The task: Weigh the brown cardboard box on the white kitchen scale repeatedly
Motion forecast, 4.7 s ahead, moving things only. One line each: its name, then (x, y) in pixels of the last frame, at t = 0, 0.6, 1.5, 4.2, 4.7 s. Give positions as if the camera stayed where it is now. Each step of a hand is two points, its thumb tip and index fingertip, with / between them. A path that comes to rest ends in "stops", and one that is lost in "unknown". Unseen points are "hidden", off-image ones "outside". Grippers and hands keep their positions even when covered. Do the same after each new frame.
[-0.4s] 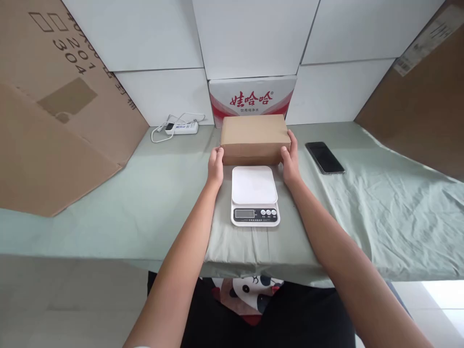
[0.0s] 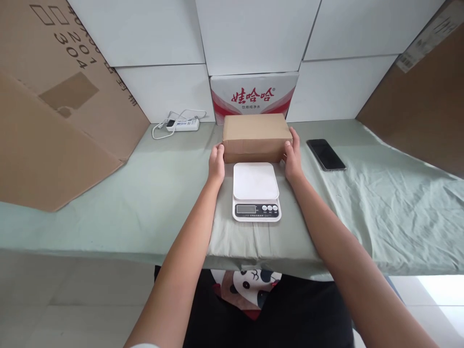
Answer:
small brown cardboard box: (256, 137) (256, 136) (256, 137) (265, 156) (263, 158)
left hand: (219, 140)/(222, 144) (202, 140)/(210, 139) (218, 140)/(225, 143) (220, 178)/(224, 172) (215, 179)/(220, 172)

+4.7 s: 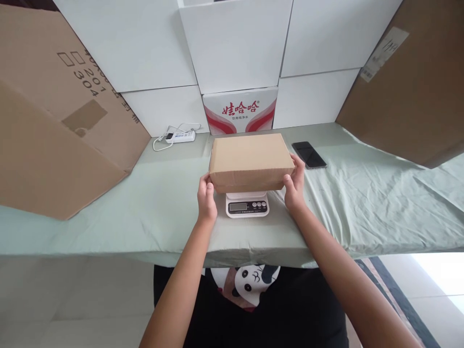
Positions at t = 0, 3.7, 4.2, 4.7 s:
right hand: (283, 176)/(286, 155) (302, 157)/(295, 151) (299, 160)/(290, 153) (298, 165)/(283, 159)

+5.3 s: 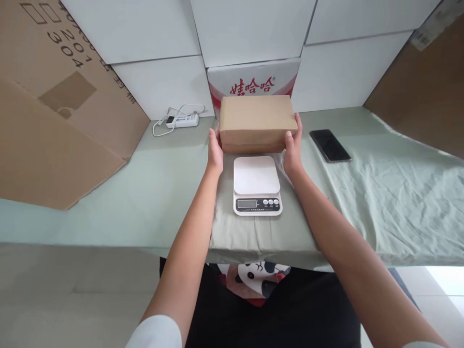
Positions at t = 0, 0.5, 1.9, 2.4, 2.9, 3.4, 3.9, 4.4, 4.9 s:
small brown cardboard box: (257, 123) (258, 131) (260, 133) (264, 153) (264, 152) (259, 119) (255, 130) stops
left hand: (209, 127)/(229, 127) (217, 132)/(230, 131) (218, 155)/(227, 147) (215, 177)/(224, 163) (212, 175)/(225, 162) (213, 131)/(224, 124) (216, 136)/(227, 135) (207, 134)/(217, 133) (211, 135)/(227, 136)
right hand: (286, 133)/(290, 110) (287, 135)/(288, 119) (293, 159)/(303, 126) (302, 171)/(307, 141) (307, 170)/(306, 142) (298, 133)/(300, 105) (284, 138)/(288, 118) (289, 135)/(293, 122) unknown

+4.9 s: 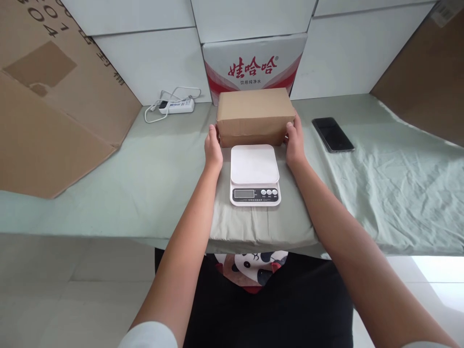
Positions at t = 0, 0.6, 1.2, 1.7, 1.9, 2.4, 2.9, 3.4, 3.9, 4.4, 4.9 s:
small brown cardboard box: (255, 117) (253, 117) (266, 125) (265, 139) (265, 139) (262, 120) (257, 111) (257, 118) (257, 119) (257, 118) (257, 115)
left hand: (207, 119)/(225, 122) (212, 121)/(224, 121) (208, 150)/(217, 139) (208, 165)/(227, 152) (205, 164)/(222, 149) (195, 146)/(218, 137) (210, 121)/(226, 123) (213, 121)/(227, 123) (196, 127)/(205, 123) (210, 121)/(228, 125) (213, 122)/(227, 121)

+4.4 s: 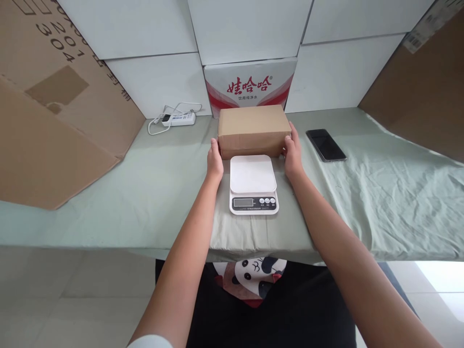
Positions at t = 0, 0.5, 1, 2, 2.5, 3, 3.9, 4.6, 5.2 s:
small brown cardboard box: (254, 130) (254, 128) (260, 139) (261, 150) (263, 133) (255, 120) (256, 129) (255, 130) (257, 122)
left hand: (210, 134)/(227, 137) (213, 136)/(226, 134) (208, 164)/(225, 153) (203, 173)/(213, 155) (200, 164)/(221, 154) (211, 134)/(224, 133) (208, 134)/(216, 130) (211, 135)/(225, 134) (216, 136)/(224, 131)
right hand: (284, 137)/(285, 123) (284, 136)/(283, 122) (296, 160)/(302, 130) (318, 163)/(316, 140) (323, 157)/(314, 124) (289, 134)/(296, 107) (284, 135)/(291, 115) (283, 138)/(285, 119) (289, 137)/(297, 111)

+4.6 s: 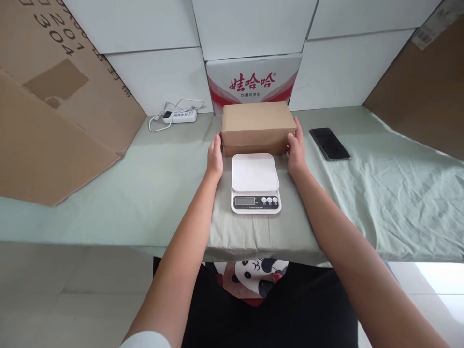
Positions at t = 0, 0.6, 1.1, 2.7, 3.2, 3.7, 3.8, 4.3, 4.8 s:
small brown cardboard box: (258, 128) (260, 119) (270, 146) (256, 115) (258, 128) (257, 128) (258, 128) (263, 115) (265, 152)
left hand: (214, 132)/(227, 131) (218, 133)/(227, 128) (213, 174)/(224, 161) (211, 124)/(220, 133) (211, 131)/(216, 131) (215, 132)/(223, 131) (216, 132)/(224, 132) (216, 145)/(222, 129) (214, 182)/(224, 162)
right hand: (287, 136)/(289, 117) (293, 135)/(301, 109) (307, 178)/(323, 142) (291, 125)/(294, 101) (297, 129)/(300, 114) (294, 130)/(294, 118) (290, 132)/(290, 120) (301, 141)/(306, 108) (305, 178)/(314, 142)

